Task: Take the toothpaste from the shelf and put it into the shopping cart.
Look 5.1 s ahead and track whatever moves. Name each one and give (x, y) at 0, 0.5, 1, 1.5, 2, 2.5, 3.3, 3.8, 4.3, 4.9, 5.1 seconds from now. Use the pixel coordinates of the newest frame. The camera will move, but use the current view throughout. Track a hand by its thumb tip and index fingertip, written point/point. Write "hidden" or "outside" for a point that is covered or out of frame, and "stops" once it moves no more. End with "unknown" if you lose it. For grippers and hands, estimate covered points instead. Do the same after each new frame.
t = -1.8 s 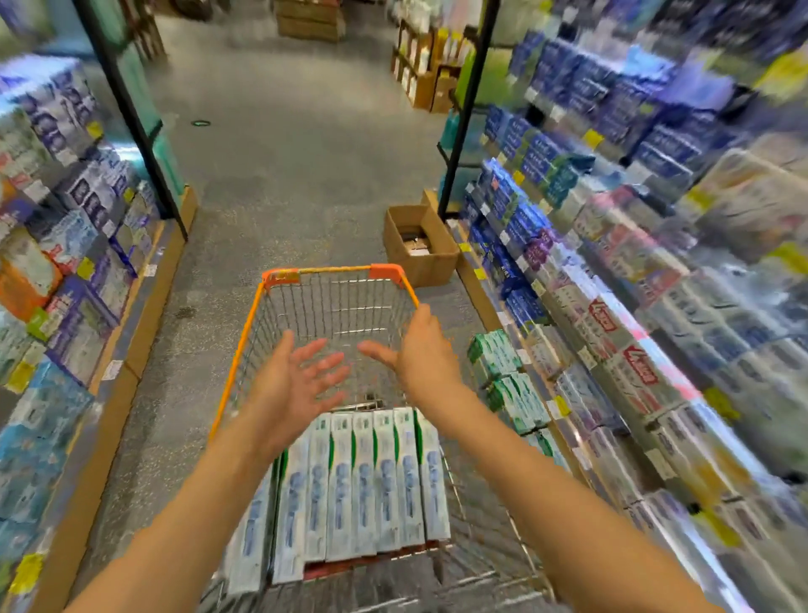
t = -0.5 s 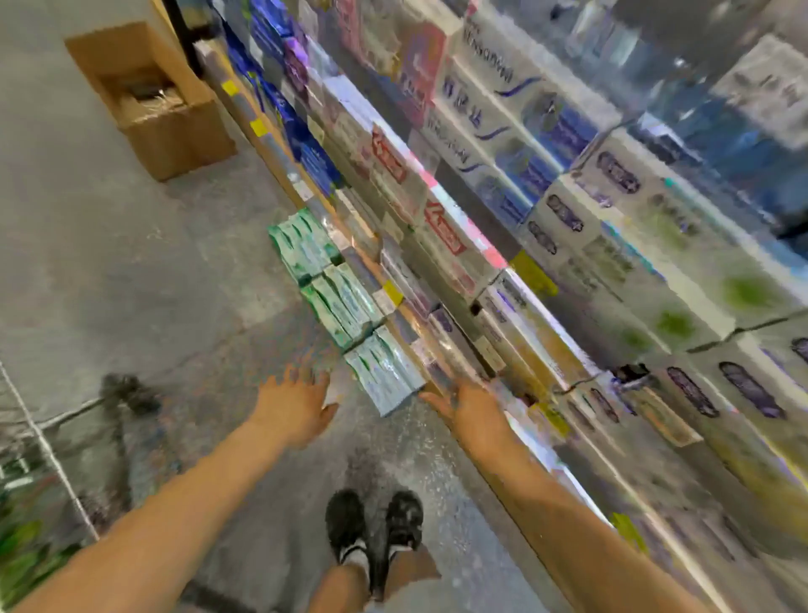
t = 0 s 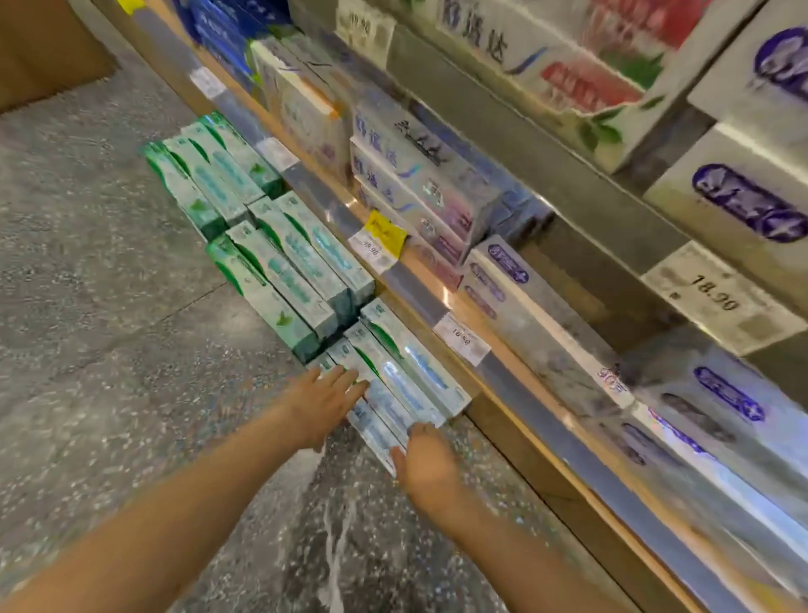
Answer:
left hand: (325, 442)/(366, 373) (351, 402)/(380, 364) (350, 409)/(380, 348) unknown
right hand: (390, 444)/(407, 434) (359, 451)/(409, 416) (394, 489)/(440, 381) unknown

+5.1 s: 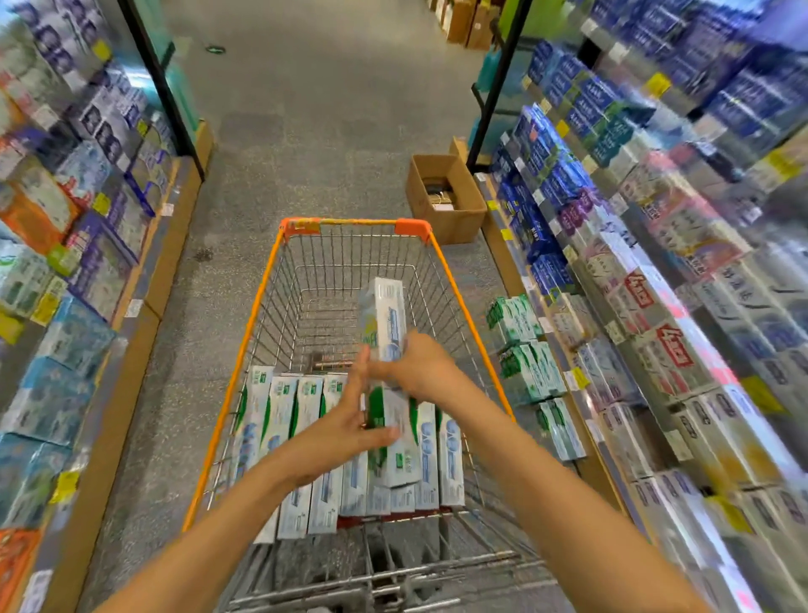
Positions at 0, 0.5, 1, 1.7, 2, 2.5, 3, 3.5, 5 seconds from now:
white and blue toothpaste box: (393, 382) (372, 428) (356, 447) (367, 449) stops
white and blue toothpaste box: (569, 427) (569, 427) (569, 427) (569, 427) (569, 427) (569, 427) (569, 427) (569, 428) (550, 433)
left hand: (401, 424)/(370, 345) (300, 400)/(297, 386) (310, 390)/(309, 378) (666, 416)/(675, 406) (805, 493)/(796, 481) (706, 404)/(708, 398) (574, 418)/(577, 425) (554, 414)/(551, 422) (548, 421)/(549, 427)
right hand: (358, 366)/(378, 361) (386, 438)/(348, 434) (380, 463)/(337, 448) (765, 542)/(807, 509) outside (764, 435)/(765, 424) (604, 441)/(603, 438) (561, 434)/(571, 425) (542, 433)/(553, 428)

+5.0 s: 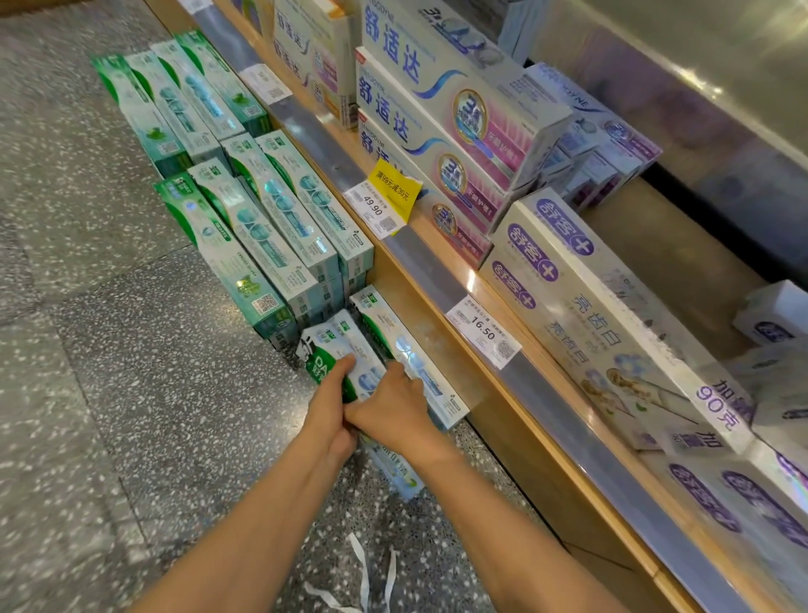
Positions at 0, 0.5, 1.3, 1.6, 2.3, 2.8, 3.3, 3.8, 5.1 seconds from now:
white and blue toothpaste box: (376, 386) (387, 409) hidden hidden hidden hidden hidden hidden hidden
white and blue toothpaste box: (360, 404) (350, 445) hidden hidden hidden hidden hidden hidden hidden
right hand: (343, 409)/(385, 363) (291, 444)/(370, 372) unknown

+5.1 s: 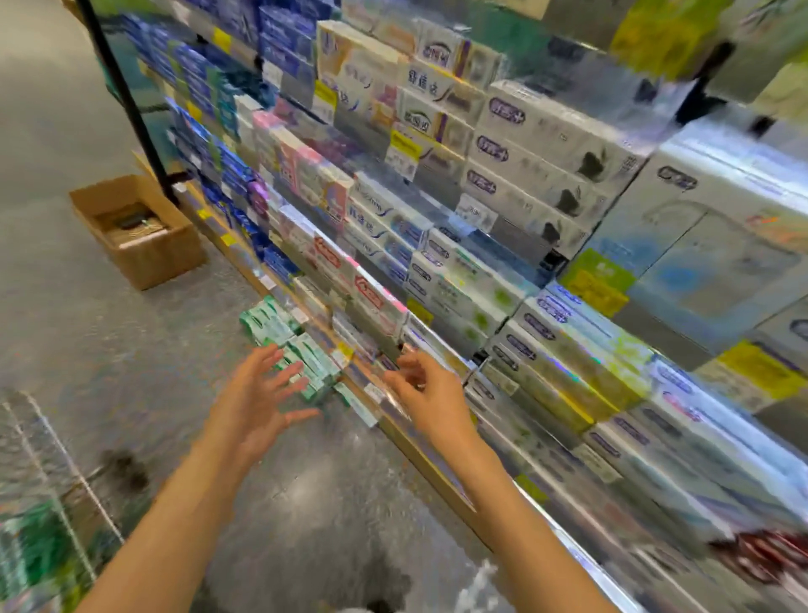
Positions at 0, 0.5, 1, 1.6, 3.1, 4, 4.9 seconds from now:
white and blue toothpaste box: (356, 404) (356, 404) (356, 404) (356, 406) (125, 101) outside outside
green mint toothpaste box: (294, 375) (294, 375) (294, 375) (293, 379) (101, 161) outside outside
left hand: (279, 349)/(297, 352) (236, 317)/(245, 319) (278, 360)/(280, 366) (304, 378)/(304, 381) (134, 158)/(100, 142) outside outside
right hand: (385, 372)/(392, 360) (337, 331)/(344, 330) (348, 403)/(351, 402) (351, 415)/(350, 395) (94, 92)/(111, 75) outside outside

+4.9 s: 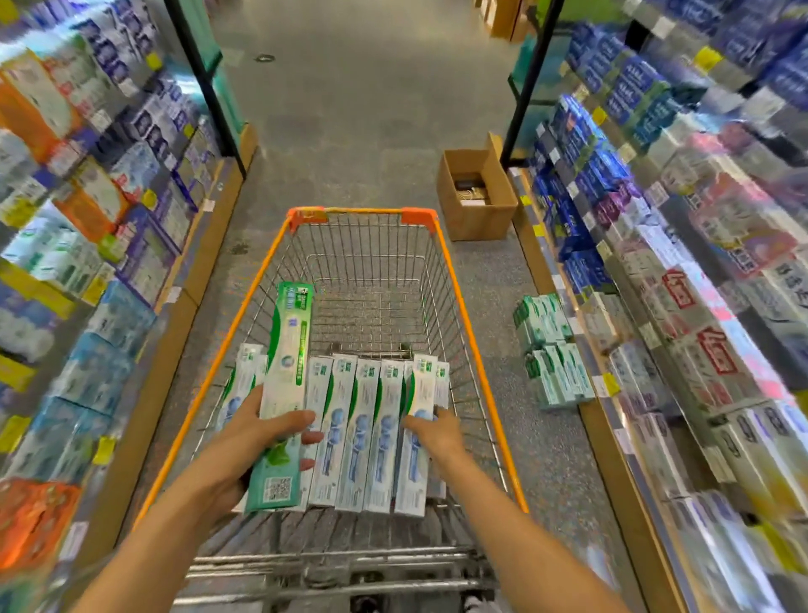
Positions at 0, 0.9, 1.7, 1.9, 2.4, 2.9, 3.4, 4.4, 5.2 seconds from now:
green mint toothpaste box: (284, 396) (441, 389) (435, 432) stops
white and teal toothpaste box: (567, 373) (567, 373) (567, 373) (567, 373) (567, 373) (567, 373) (567, 373) (565, 370) (615, 314)
white and teal toothpaste box: (555, 375) (555, 375) (555, 375) (555, 375) (555, 375) (555, 375) (555, 375) (553, 373) (606, 319)
left hand: (315, 419)/(306, 385) (459, 432)/(446, 382) (321, 390)/(297, 356) (329, 372)/(311, 339) (740, 408)/(697, 371) (762, 347)/(759, 337) (644, 301)/(637, 299) (556, 368)/(574, 359) (604, 305)/(625, 297)
right hand: (405, 418)/(427, 410) (414, 373)/(428, 364) (408, 427)/(432, 420) (440, 395)/(466, 377) outside outside (690, 325)/(693, 326) (550, 377)/(575, 375) (608, 322)/(635, 310)

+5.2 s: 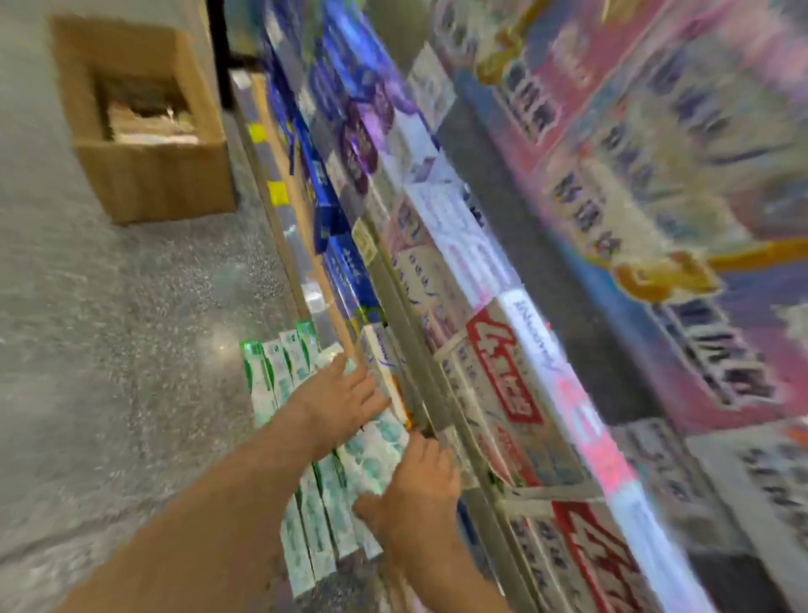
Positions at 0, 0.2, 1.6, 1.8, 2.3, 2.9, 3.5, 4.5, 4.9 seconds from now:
white and teal toothpaste box: (376, 430) (367, 279) hidden hidden hidden hidden hidden hidden hidden
white and teal toothpaste box: (353, 452) (331, 331) hidden hidden hidden hidden hidden hidden hidden
left hand: (346, 418)/(393, 381) (268, 314)/(353, 198) unknown
right hand: (346, 490)/(414, 421) (335, 452)/(434, 309) unknown

